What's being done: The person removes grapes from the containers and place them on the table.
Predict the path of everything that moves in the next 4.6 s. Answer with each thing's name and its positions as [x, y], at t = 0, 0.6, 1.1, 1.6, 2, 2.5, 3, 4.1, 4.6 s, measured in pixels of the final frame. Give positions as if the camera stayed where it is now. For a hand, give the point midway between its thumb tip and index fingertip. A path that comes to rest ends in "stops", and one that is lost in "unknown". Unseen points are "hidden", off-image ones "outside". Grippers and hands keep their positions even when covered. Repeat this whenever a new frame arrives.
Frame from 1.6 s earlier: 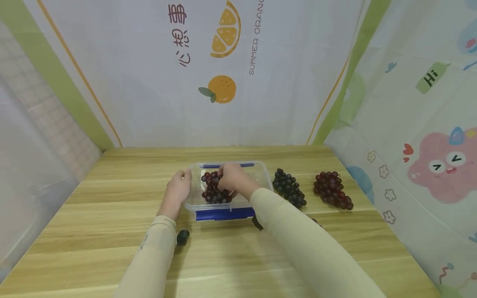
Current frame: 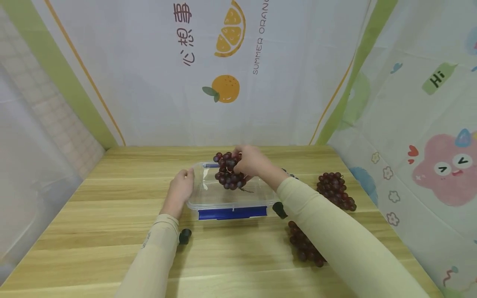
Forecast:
bunch of dark red grapes: [231, 171] [236, 168] [240, 166] [244, 166] [249, 165] [259, 164] [267, 169] [286, 181] [294, 185]
right hand: [230, 166] [236, 162] [240, 161] [244, 159] [249, 159] [260, 159] [268, 164] [287, 175] [296, 179]

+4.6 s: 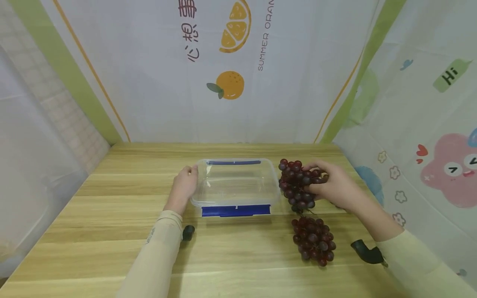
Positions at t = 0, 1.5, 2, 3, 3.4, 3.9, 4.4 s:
bunch of dark red grapes: [298, 184] [349, 201] [359, 221] [359, 235] stops
right hand: [301, 178] [355, 196] [363, 217] [361, 227] [360, 226] [360, 222] [340, 191]

